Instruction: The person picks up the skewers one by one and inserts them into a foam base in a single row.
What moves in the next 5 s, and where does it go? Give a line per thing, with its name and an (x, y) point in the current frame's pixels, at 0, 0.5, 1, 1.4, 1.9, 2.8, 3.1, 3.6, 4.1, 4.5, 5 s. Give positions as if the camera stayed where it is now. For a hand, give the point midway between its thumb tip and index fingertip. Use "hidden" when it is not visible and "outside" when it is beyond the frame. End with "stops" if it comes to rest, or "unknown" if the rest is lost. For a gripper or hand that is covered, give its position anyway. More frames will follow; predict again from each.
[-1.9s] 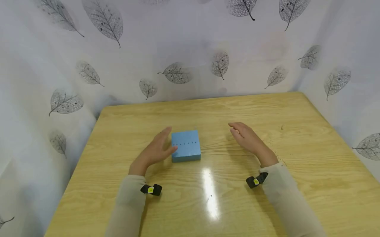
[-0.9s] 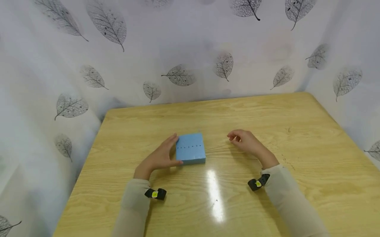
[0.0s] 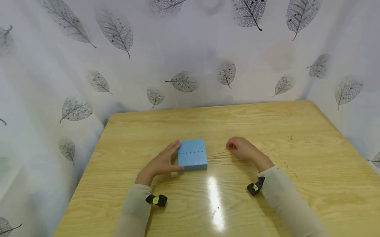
thin wooden skewer: (232, 151) (230, 152) (230, 150) (234, 142) (231, 130) (209, 127) (199, 128) (187, 130) (180, 130) (178, 134) (178, 139)
right hand: (228, 149) (227, 150) (228, 150) (233, 143) (230, 132) (208, 129) (199, 130) (186, 133) (178, 135) (177, 138) (177, 144)

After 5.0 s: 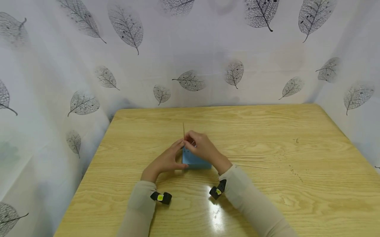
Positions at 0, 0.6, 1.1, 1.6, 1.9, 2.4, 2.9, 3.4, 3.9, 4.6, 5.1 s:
thin wooden skewer: (238, 156) (238, 156) (238, 156) (238, 156) (238, 156) (238, 156) (238, 156) (238, 156) (243, 156) (248, 145) (242, 130)
right hand: (184, 142) (184, 143) (194, 141) (212, 141) (224, 141) (242, 139) (247, 144) (245, 152) (244, 153) (247, 144) (239, 137)

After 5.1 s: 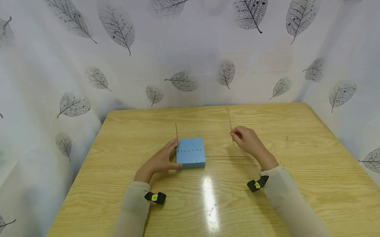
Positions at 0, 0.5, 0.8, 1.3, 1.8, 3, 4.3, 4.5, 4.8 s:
thin wooden skewer: (230, 126) (226, 126) (221, 124) (213, 124) (200, 126) (182, 130) (180, 137) stops
right hand: (231, 135) (225, 133) (220, 131) (211, 131) (198, 134) (180, 141) (179, 147) (180, 147) (186, 142)

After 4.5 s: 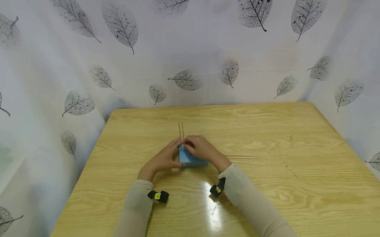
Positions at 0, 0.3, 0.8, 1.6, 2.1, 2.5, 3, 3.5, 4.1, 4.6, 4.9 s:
thin wooden skewer: (235, 155) (235, 155) (235, 155) (235, 155) (235, 155) (235, 155) (235, 155) (238, 154) (243, 148) (243, 135) (240, 125)
right hand: (183, 146) (189, 142) (205, 138) (231, 135) (240, 137) (242, 142) (243, 149) (241, 153) (243, 148) (242, 136) (238, 133)

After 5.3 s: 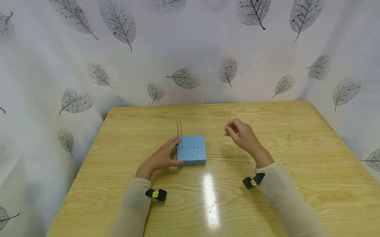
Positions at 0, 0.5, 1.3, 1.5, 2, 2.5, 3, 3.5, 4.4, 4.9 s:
thin wooden skewer: (229, 120) (212, 120) (193, 126) (190, 126) (187, 127) (185, 133) stops
right hand: (226, 129) (210, 128) (191, 134) (188, 136) (185, 139) (184, 143) (185, 145) (190, 142) (217, 139) (230, 139)

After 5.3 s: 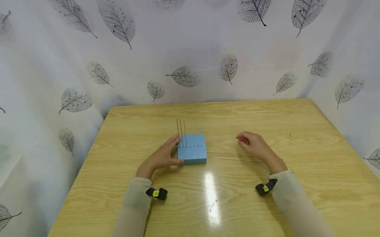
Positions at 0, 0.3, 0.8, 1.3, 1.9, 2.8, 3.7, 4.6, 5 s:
thin wooden skewer: (233, 153) (233, 153) (233, 153) (233, 153) (233, 153) (237, 138) (219, 124) (189, 125) (187, 127)
right hand: (238, 141) (241, 144) (242, 149) (241, 150) (240, 151) (240, 140) (219, 134) (192, 138) (190, 140)

